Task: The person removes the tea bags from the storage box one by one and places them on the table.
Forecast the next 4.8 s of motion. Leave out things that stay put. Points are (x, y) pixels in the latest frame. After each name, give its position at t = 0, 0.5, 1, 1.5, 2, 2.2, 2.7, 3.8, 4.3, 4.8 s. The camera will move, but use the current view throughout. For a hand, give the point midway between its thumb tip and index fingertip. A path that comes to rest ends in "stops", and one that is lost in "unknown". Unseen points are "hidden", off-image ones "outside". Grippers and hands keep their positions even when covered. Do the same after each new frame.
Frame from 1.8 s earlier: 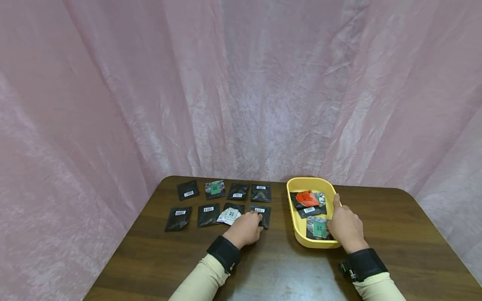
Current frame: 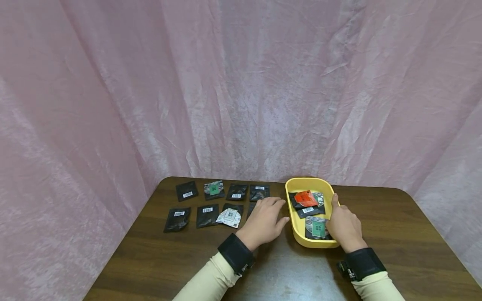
green-labelled tea bag: (318, 228) (318, 228) (318, 228) (321, 229) (321, 226) (321, 226) (323, 226) (295, 226) (226, 227) (185, 237)
left hand: (284, 209) (313, 215) (319, 228) (315, 231) (314, 228) (314, 228) (314, 228) (283, 225) (215, 229) (176, 239)

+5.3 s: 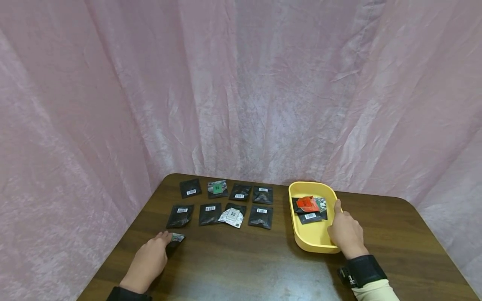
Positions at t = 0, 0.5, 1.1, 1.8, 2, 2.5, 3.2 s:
left hand: (166, 241) (171, 238) (174, 236) (176, 235) (186, 230) (239, 221) (297, 211)

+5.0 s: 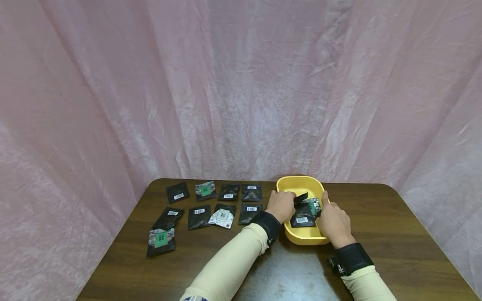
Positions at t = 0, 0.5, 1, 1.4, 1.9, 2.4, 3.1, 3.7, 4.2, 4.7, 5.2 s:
red and black tea bag: (300, 198) (299, 195) (299, 193) (298, 191) (290, 191) (264, 199) (207, 226) (203, 236) (193, 233) stops
left hand: (291, 203) (290, 201) (290, 199) (289, 197) (286, 194) (263, 198) (204, 231) (196, 245) (195, 244) (198, 241) (199, 243)

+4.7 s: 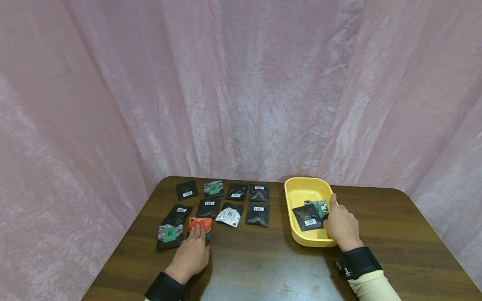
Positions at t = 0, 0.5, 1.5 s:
left hand: (205, 238) (206, 240) (247, 215)

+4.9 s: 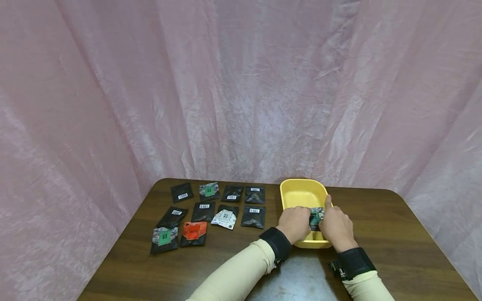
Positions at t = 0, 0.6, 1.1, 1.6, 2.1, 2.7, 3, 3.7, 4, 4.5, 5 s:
black tea bag with barcode: hidden hidden hidden (271, 226) (230, 236) (229, 241) (228, 239) (227, 240) stops
left hand: (304, 222) (304, 222) (305, 216) (265, 224) (224, 235) (223, 240) (226, 240) (229, 241) (229, 241) (227, 234) (243, 222)

